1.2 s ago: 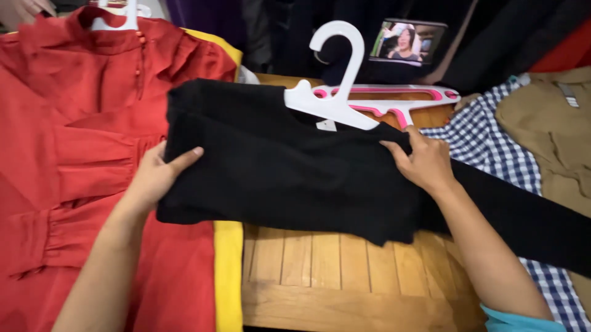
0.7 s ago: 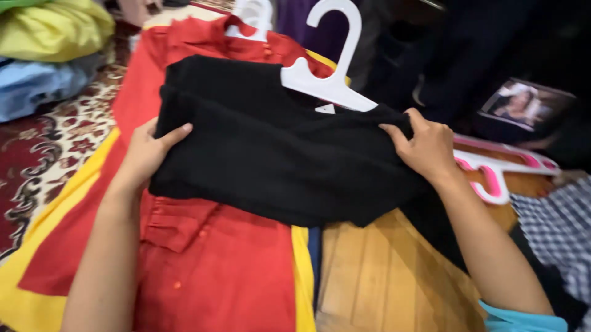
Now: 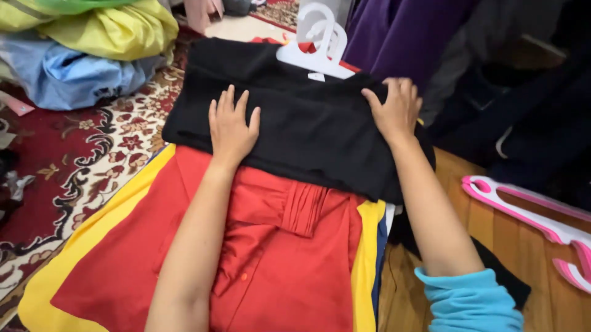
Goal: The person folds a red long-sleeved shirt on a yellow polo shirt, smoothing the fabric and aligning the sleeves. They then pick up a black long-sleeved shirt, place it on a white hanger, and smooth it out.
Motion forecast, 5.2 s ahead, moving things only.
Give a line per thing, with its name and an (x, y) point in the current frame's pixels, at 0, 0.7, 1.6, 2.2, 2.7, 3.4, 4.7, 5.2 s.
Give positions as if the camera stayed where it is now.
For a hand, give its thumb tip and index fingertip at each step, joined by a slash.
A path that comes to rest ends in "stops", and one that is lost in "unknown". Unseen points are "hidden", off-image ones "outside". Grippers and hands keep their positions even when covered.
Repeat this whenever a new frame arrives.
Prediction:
black long-sleeved shirt: (291, 124) (307, 122) (309, 133) (299, 162) (271, 259) (291, 210) (289, 201) (278, 178)
white plastic hanger: (317, 58) (325, 62) (325, 62) (318, 98) (312, 141) (312, 96) (329, 87) (318, 53)
left hand: (259, 109)/(248, 91) (304, 140)/(297, 101) (244, 132)/(244, 118) (165, 166)/(185, 147) outside/(111, 314) (255, 150)/(241, 125) (272, 121)/(259, 93) (292, 112)/(279, 85)
right hand: (365, 92)/(385, 83) (347, 185)/(345, 157) (302, 208)/(313, 192) (339, 238)/(349, 221) outside (359, 140)/(388, 118) (348, 110)/(363, 99) (342, 71)/(351, 56)

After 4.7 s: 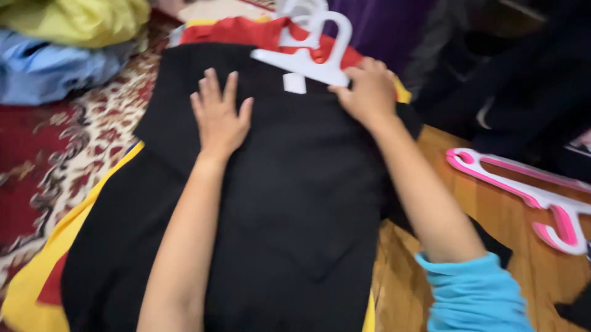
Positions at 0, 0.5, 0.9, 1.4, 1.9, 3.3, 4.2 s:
black long-sleeved shirt: (272, 184) (260, 162) (255, 164) (246, 172) (256, 171) (269, 181) (254, 162)
white plastic hanger: (305, 63) (292, 29) (296, 32) stops
left hand: (248, 103)/(232, 74) (268, 92)/(253, 64) (268, 92)/(253, 67) (374, 145)/(362, 111) (411, 164)/(414, 125) (215, 79)/(192, 85) (198, 150)/(187, 121)
right hand: (327, 88)/(341, 76) (319, 48)/(327, 31) (336, 123)/(345, 96) (477, 243)/(489, 224) outside (404, 146)/(394, 137) (320, 127)/(323, 106)

